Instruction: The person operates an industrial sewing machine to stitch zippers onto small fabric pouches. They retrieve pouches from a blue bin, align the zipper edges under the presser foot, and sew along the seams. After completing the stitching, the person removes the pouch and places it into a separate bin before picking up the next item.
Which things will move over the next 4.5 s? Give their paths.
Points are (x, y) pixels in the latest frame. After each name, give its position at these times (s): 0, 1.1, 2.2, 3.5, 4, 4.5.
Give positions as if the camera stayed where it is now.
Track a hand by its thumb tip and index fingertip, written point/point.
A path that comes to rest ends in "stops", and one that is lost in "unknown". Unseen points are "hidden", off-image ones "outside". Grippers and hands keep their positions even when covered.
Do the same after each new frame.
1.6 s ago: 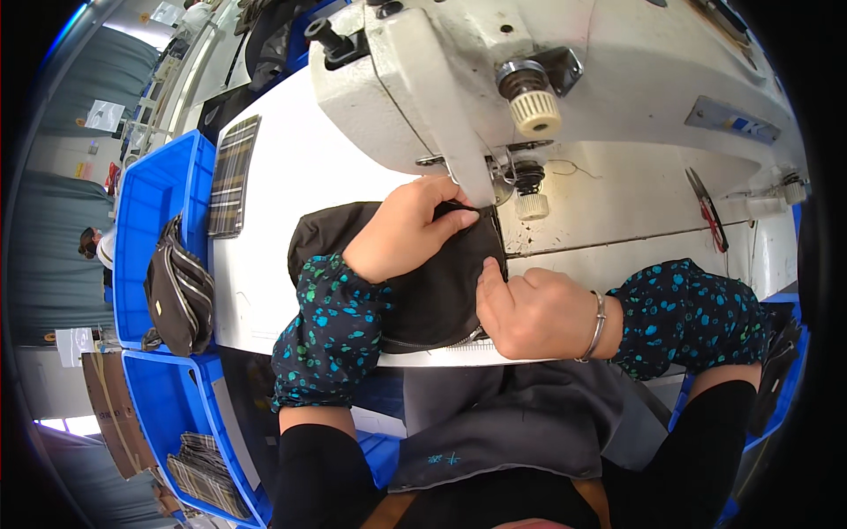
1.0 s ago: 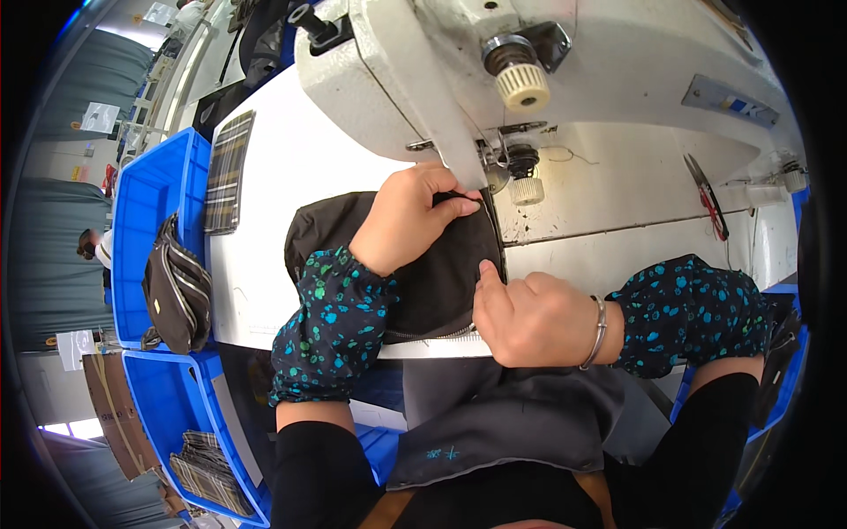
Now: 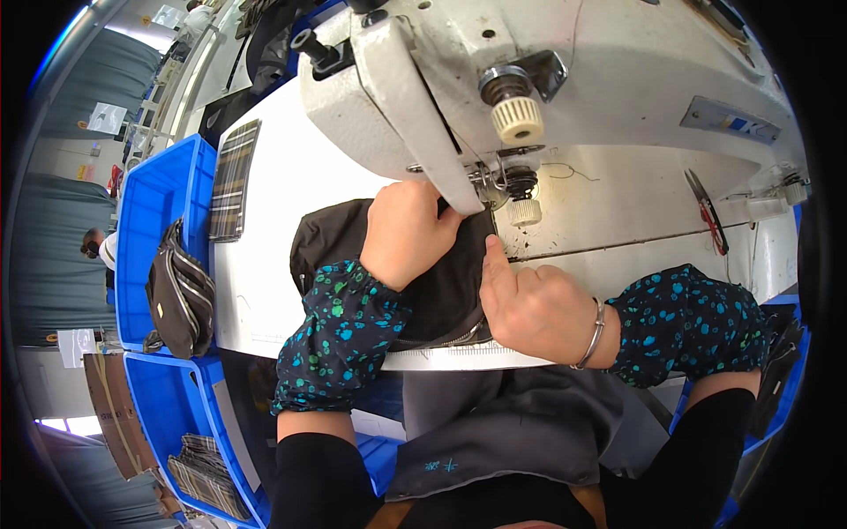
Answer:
dark zippered fabric pouch with plaid panel: (416, 288) (412, 263) (383, 229) (381, 211) (373, 204) (384, 210)
left hand: (457, 205)/(452, 194) (469, 184)/(450, 157) (461, 277)/(473, 251) (470, 235)/(467, 220) (460, 241)/(451, 231) (330, 261)/(330, 245)
right hand: (499, 288)/(513, 272) (504, 274)/(497, 242) (510, 307)/(500, 284) (498, 288)/(486, 257) (494, 255)/(475, 231) (488, 219)/(486, 218)

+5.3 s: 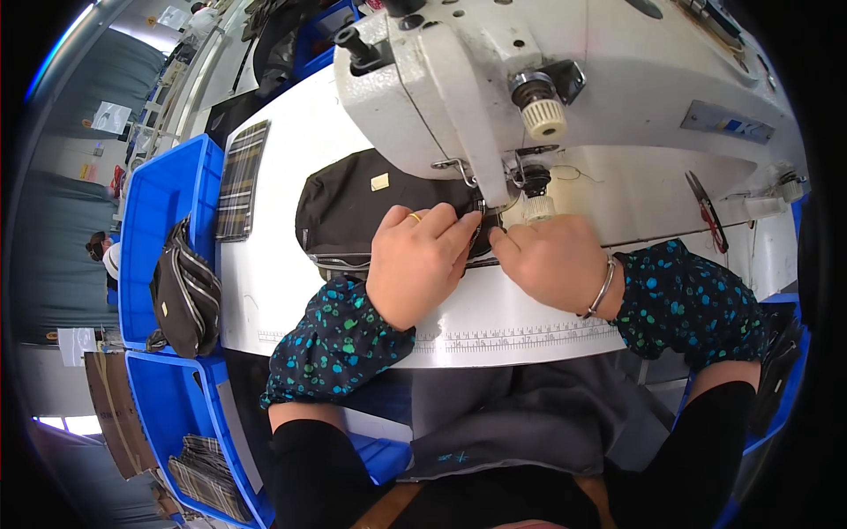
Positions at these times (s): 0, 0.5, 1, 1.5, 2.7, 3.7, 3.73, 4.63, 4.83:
dark zippered fabric pouch with plaid panel: (384, 204) (386, 212) (383, 195) (381, 196) (398, 257) (428, 285) (427, 288) (430, 277) (427, 276)
left hand: (462, 240)/(474, 221) (475, 246)/(493, 222) (477, 228)/(485, 207) (466, 228)/(480, 211) (465, 227)/(468, 212) (467, 225)/(482, 191) (465, 227)/(480, 194) (463, 257)/(478, 229) (468, 269)/(492, 248)
right hand: (512, 252)/(517, 250) (512, 265)/(513, 259) (508, 244)/(493, 221) (508, 246)/(510, 236) (502, 248)/(494, 236) (509, 234)/(502, 220) (509, 232)/(500, 217) (496, 329)/(508, 318) (504, 323)/(514, 312)

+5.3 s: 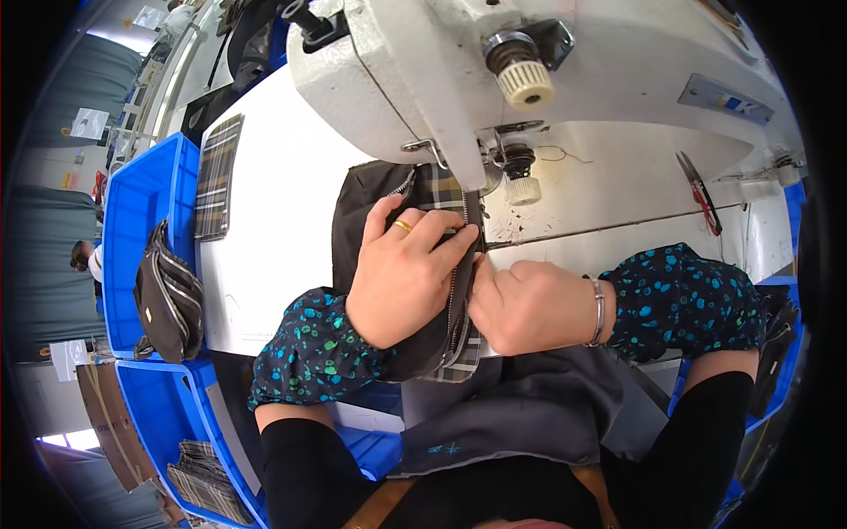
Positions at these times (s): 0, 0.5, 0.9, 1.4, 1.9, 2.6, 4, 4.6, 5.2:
dark zippered fabric pouch with plaid panel: (408, 271) (407, 256) (403, 243) (404, 237) (394, 211) (395, 210) (388, 196) (377, 179) (375, 177)
left hand: (455, 254)/(471, 232) (458, 230)/(470, 207) (453, 255)/(469, 235) (452, 252)/(474, 232) (445, 201)/(459, 179) (349, 145)/(328, 148) (445, 270)/(469, 253) (455, 244)/(472, 229) (443, 233)/(456, 206)
right hand: (494, 300)/(493, 275) (494, 278)/(495, 257) (499, 311)/(494, 285) (498, 311)/(492, 284) (488, 255)/(490, 232) (480, 252)/(490, 247) (506, 290)/(497, 265) (498, 267)/(499, 252) (492, 243)/(485, 222)

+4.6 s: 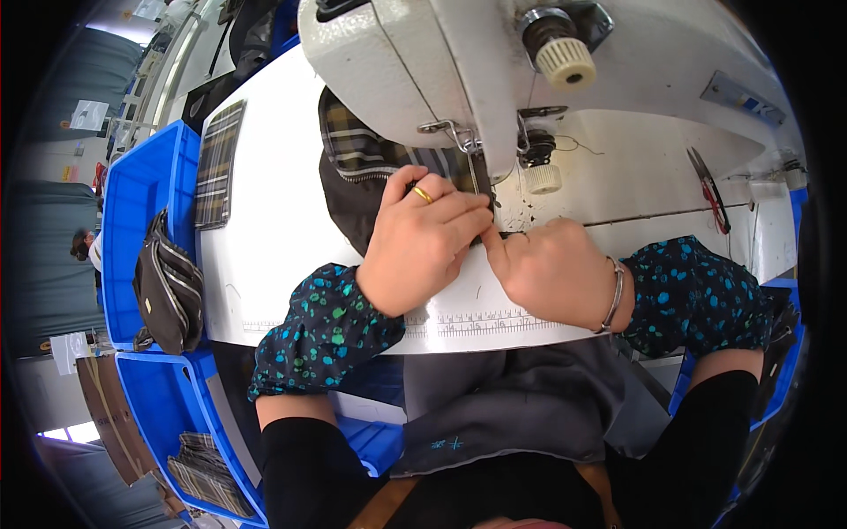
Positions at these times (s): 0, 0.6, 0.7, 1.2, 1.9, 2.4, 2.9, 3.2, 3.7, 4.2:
dark zippered fabric pouch with plaid panel: (384, 165) (382, 163) (381, 161) (380, 163) (363, 181) (361, 191) (367, 193) (367, 196) (368, 196) (363, 192)
left hand: (463, 233)/(481, 219) (451, 222)/(465, 195) (453, 220)/(471, 194) (447, 218)/(473, 193) (453, 220)/(466, 182) (443, 229)/(465, 193) (447, 226)/(468, 193) (453, 221)/(477, 184) (453, 219)/(471, 185) (444, 225)/(463, 193)
right hand: (507, 258)/(508, 242) (501, 233)/(494, 212) (501, 236)/(497, 219) (503, 233)/(500, 218) (506, 208)/(510, 206) (496, 254)/(476, 234) (481, 273)/(482, 260) (482, 274)/(483, 263) (479, 271)/(483, 261) (474, 256)/(476, 245)

